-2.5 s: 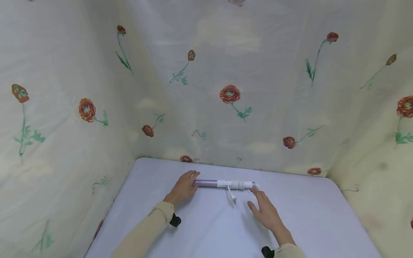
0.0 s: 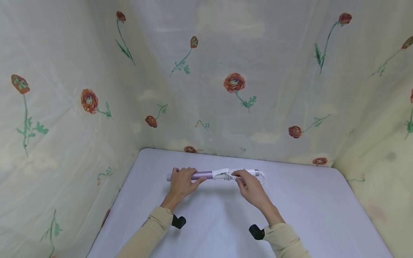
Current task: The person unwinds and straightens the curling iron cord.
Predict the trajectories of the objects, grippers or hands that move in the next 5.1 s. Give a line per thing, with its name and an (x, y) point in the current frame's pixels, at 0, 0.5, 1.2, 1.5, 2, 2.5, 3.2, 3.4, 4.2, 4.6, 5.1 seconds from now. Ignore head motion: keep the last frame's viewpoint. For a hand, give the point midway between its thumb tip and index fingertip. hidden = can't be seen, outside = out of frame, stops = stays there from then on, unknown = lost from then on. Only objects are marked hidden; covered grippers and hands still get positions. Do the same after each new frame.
purple and white curling iron with cord: (214, 175) (213, 175) (213, 180) (210, 182) (209, 179) (210, 176) (213, 172) (214, 172) (215, 172) (215, 171) (213, 174)
right hand: (240, 174) (243, 170) (247, 165) (247, 168) (248, 174) (246, 183) (237, 187) (234, 186) (232, 180) (233, 180) (235, 180)

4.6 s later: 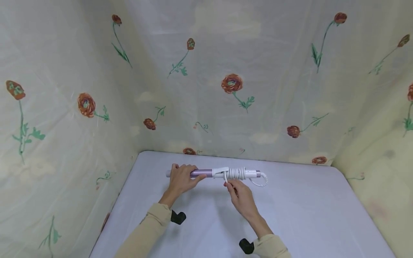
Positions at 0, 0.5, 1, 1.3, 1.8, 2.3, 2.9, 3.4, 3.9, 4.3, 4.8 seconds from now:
purple and white curling iron with cord: (214, 173) (212, 175) (211, 175) (212, 176) (211, 177) (210, 181) (208, 183) (209, 183) (210, 181) stops
left hand: (210, 170) (208, 172) (208, 172) (208, 173) (207, 173) (205, 177) (204, 179) (205, 179) (205, 178) stops
right hand: (232, 181) (235, 181) (239, 177) (241, 175) (244, 170) (245, 167) (247, 168) (248, 172) (251, 182) (242, 186) (232, 185)

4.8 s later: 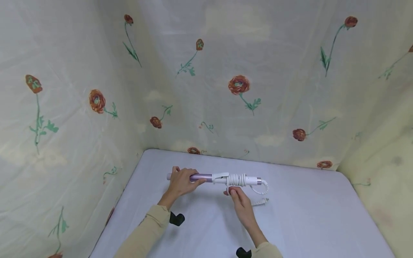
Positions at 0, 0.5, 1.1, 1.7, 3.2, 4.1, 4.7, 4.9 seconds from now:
purple and white curling iron with cord: (214, 178) (215, 179) (214, 180) (213, 180) (211, 187) (213, 181) stops
right hand: (235, 185) (235, 185) (237, 184) (240, 185) (249, 170) unknown

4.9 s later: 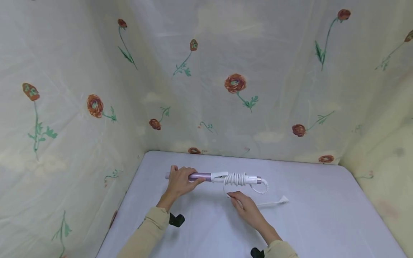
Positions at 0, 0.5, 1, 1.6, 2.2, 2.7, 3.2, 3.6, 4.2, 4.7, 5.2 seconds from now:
right hand: (235, 191) (234, 184) (238, 183) (239, 178) (240, 177) (242, 177) (244, 172) (250, 166) (253, 166) (253, 171) unknown

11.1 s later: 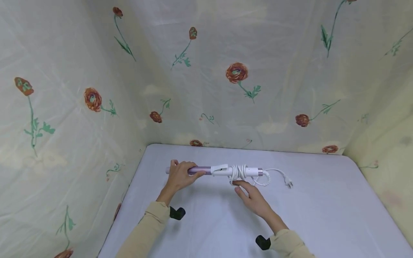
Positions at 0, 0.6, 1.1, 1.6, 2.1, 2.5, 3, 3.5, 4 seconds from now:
purple and white curling iron with cord: (214, 171) (214, 172) (214, 172) (215, 172) (215, 173) (215, 174) (214, 176) (213, 181) (214, 181)
right hand: (240, 181) (239, 184) (240, 182) (242, 180) (248, 170) (248, 164) (250, 159) (252, 159) (252, 165)

